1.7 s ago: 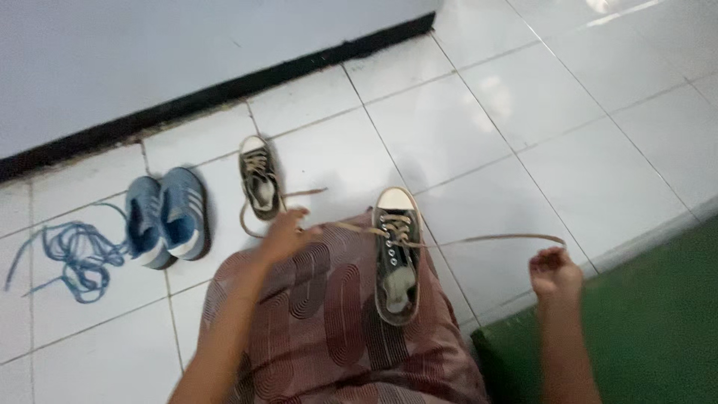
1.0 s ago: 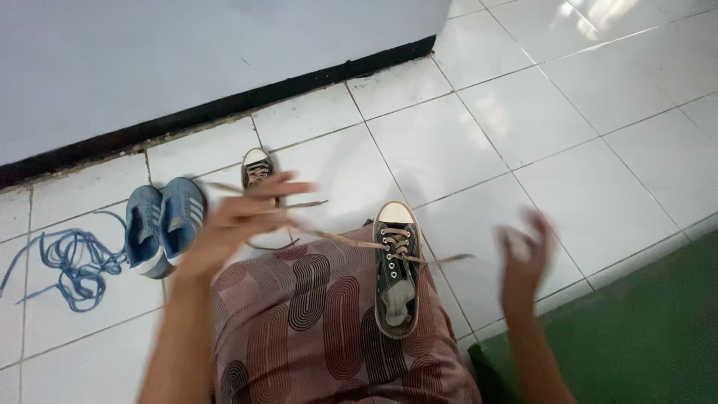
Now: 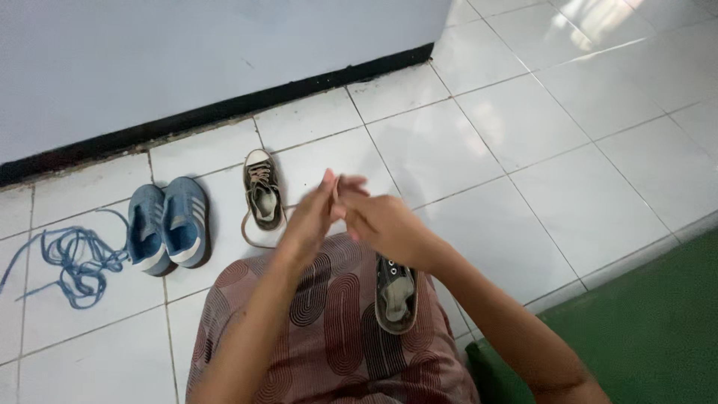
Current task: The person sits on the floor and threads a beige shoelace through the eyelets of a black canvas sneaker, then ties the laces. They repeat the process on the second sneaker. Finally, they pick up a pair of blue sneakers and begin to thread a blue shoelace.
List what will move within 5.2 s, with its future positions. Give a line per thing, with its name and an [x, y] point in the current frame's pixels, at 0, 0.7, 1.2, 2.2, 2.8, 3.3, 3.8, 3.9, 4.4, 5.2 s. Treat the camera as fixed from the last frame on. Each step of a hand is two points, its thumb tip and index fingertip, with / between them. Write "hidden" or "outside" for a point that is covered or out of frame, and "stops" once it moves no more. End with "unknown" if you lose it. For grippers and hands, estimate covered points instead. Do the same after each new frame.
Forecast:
beige shoelace: [339, 196] [371, 235] [394, 241] [392, 243] [386, 241] [356, 247] [389, 239] [388, 238] [403, 237] [401, 239]
left hand: [321, 179]/[349, 196] [313, 151]/[323, 150] [403, 273]/[381, 249] [398, 276]/[379, 257] [399, 279]/[377, 251] [392, 276]/[377, 259] [338, 217]/[340, 224] [363, 220]/[363, 226] [407, 254]/[404, 250] [409, 257]/[405, 255]
right hand: [350, 214]/[340, 213] [397, 274]/[414, 253] [413, 266]/[415, 249] [417, 249]/[425, 236] [397, 236]/[411, 233] [335, 245]/[332, 244] [402, 278]/[412, 245] [407, 273]/[415, 248] [423, 266]/[423, 266] [425, 258]/[420, 254]

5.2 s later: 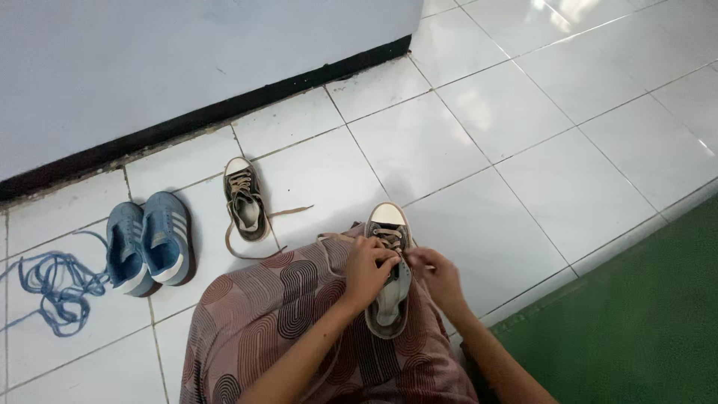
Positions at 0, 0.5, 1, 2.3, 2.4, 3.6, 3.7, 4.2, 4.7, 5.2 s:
beige shoelace: [389, 239] [394, 241] [400, 245] [384, 247] [383, 248] [383, 245] [383, 245] [377, 248] [384, 245] [384, 243]
left hand: [398, 257]/[394, 255] [385, 281]/[374, 259] [380, 275]/[378, 265] [371, 257]/[368, 260] [334, 264]/[331, 263] [365, 245]/[359, 254] [332, 237]/[340, 241] [134, 189]/[171, 199] [365, 256]/[367, 258] [351, 238]/[359, 246]
right hand: [415, 257]/[409, 253] [533, 216]/[522, 214] outside/[708, 154] [380, 267]/[385, 253] [389, 274]/[402, 252] [402, 272]/[410, 265] [405, 271]/[412, 262] [406, 272]/[409, 261] [405, 273]/[410, 261] [402, 265]/[408, 264]

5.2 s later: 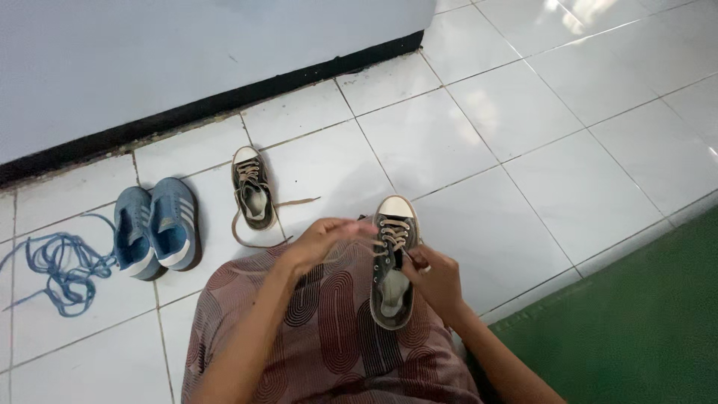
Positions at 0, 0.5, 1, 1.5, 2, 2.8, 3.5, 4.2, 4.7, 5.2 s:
left hand: [358, 229]/[365, 238] [378, 230]/[384, 224] [355, 183]/[361, 188] [386, 242]/[380, 244] [399, 252]/[390, 250] [394, 248]/[390, 245] [393, 247]/[394, 246] [390, 260]/[378, 238] [372, 256]/[372, 250] [369, 254]/[371, 250]
right hand: [407, 258]/[413, 257] [402, 247]/[402, 242] [403, 248]/[404, 245] [402, 249]/[404, 247] [403, 250]/[405, 244] [409, 250]/[407, 246] [409, 249]/[407, 247] [514, 222]/[496, 222] [486, 217]/[468, 216] [386, 248]/[386, 243]

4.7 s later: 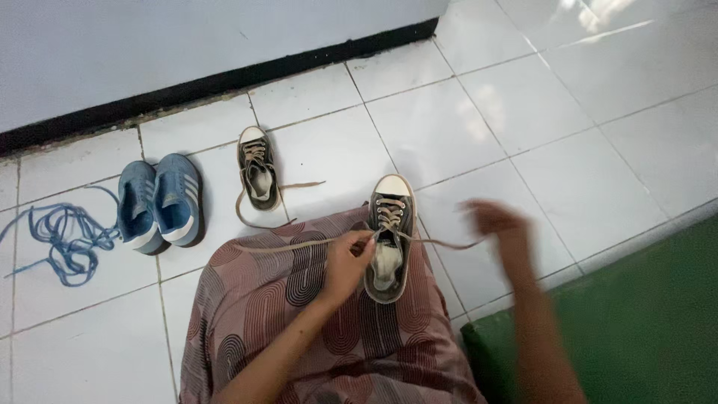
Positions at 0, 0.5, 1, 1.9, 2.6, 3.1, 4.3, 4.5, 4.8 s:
left hand: [373, 242]/[373, 236] [370, 241]/[372, 237] [367, 239]/[374, 238] [243, 277]/[237, 271] [293, 230]/[292, 235] [171, 157]/[216, 182] [395, 253]/[391, 252] stops
right hand: [489, 208]/[471, 207] [388, 235]/[388, 230] [386, 237]/[385, 231] [404, 253]/[410, 245] [407, 246]/[413, 243] [408, 246]/[411, 243] [409, 245]/[410, 241] stops

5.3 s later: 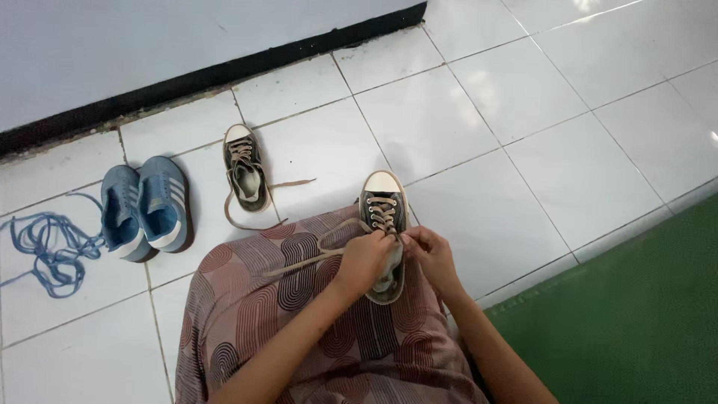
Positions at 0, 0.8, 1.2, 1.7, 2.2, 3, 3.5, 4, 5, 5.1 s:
black canvas sneaker: [383, 237] [384, 236] [381, 243] [331, 177] [305, 178] [363, 145] [382, 130] stops
black canvas sneaker: [245, 167] [245, 167] [245, 167] [245, 167] [245, 167] [327, 144] [354, 139] stops
beige shoelace: [381, 217] [384, 222] [282, 46] [282, 46] [282, 46] [282, 46] [282, 46] [282, 46] [349, 112] [353, 110]
blue sneaker with white stripes: [164, 203] [164, 203] [164, 203] [164, 203] [164, 203] [164, 203] [164, 203] [215, 180] [238, 159] [238, 159]
blue sneaker with white stripes: [123, 212] [123, 212] [123, 212] [123, 212] [123, 212] [123, 212] [123, 212] [190, 191] [222, 178] [227, 173]
left hand: [393, 251]/[395, 236] [369, 251]/[360, 238] [360, 251]/[357, 234] [313, 192]/[305, 181] [282, 175]/[273, 167] [322, 158]/[303, 139] [316, 141]/[299, 132] [181, 209]/[169, 193] [202, 187]/[187, 169] [205, 183]/[190, 165]
right hand: [405, 237]/[401, 237] [546, 254]/[549, 257] [389, 257]/[399, 251] [346, 187]/[352, 185] [302, 172]/[307, 170] [361, 134]/[355, 123] [357, 120]/[361, 111] [225, 192]/[228, 159] [326, 148]/[331, 147] [324, 123]/[330, 121]

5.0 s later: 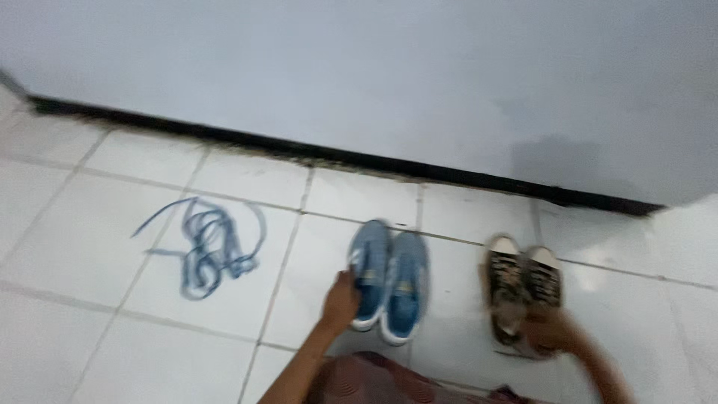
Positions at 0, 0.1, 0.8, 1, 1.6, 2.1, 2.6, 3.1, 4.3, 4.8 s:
blue sneaker with white stripes: [405, 286] [405, 286] [405, 286] [405, 286] [405, 286] [443, 334] outside outside outside outside
blue shoelace: [210, 244] [210, 244] [244, 255] [286, 278] [304, 327] stops
blue shoelace: hidden hidden [267, 250] [329, 261] [391, 254] [363, 306] [363, 306] outside outside outside
left hand: [354, 290]/[351, 263] [359, 288]/[356, 262] [297, 272]/[294, 271] [339, 285]/[337, 283] [311, 306]/[298, 271] [432, 363]/[421, 329] outside outside [393, 346]/[397, 365] outside
right hand: [502, 328]/[505, 326] [522, 308]/[526, 305] [416, 301]/[408, 275] [376, 272]/[370, 281] [422, 249]/[419, 252] [456, 368]/[465, 370] outside outside outside outside

